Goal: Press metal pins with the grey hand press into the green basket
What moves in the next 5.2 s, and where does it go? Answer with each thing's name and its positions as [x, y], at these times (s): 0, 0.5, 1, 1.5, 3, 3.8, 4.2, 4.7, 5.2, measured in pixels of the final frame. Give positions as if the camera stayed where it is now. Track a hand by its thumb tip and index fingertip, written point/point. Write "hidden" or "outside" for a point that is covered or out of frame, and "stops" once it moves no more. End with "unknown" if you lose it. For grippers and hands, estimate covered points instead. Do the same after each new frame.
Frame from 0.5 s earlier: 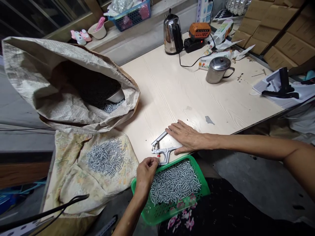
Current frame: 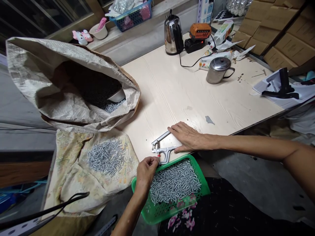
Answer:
grey metal hand press: [165, 150] [161, 148] [160, 144] [158, 141] [151, 142] [151, 142] [149, 144] [152, 145] [152, 150]
small metal pin: hidden hidden hidden hidden hidden [135, 149] [147, 153] [148, 154] [149, 160]
left hand: [159, 157]/[159, 163] [164, 147]/[160, 132] [162, 140]/[159, 134] [158, 136]/[155, 130] [119, 151]/[122, 151] [134, 148]/[134, 150] [148, 151]/[147, 154] [151, 152]/[147, 156] [155, 159]/[149, 164]
right hand: [174, 152]/[168, 133] [169, 147]/[162, 134] [166, 139]/[162, 130] [161, 136]/[157, 127] [157, 140]/[160, 140] [156, 139]/[160, 139] [156, 138]/[160, 141] [157, 139]/[161, 141] [157, 147]/[160, 145]

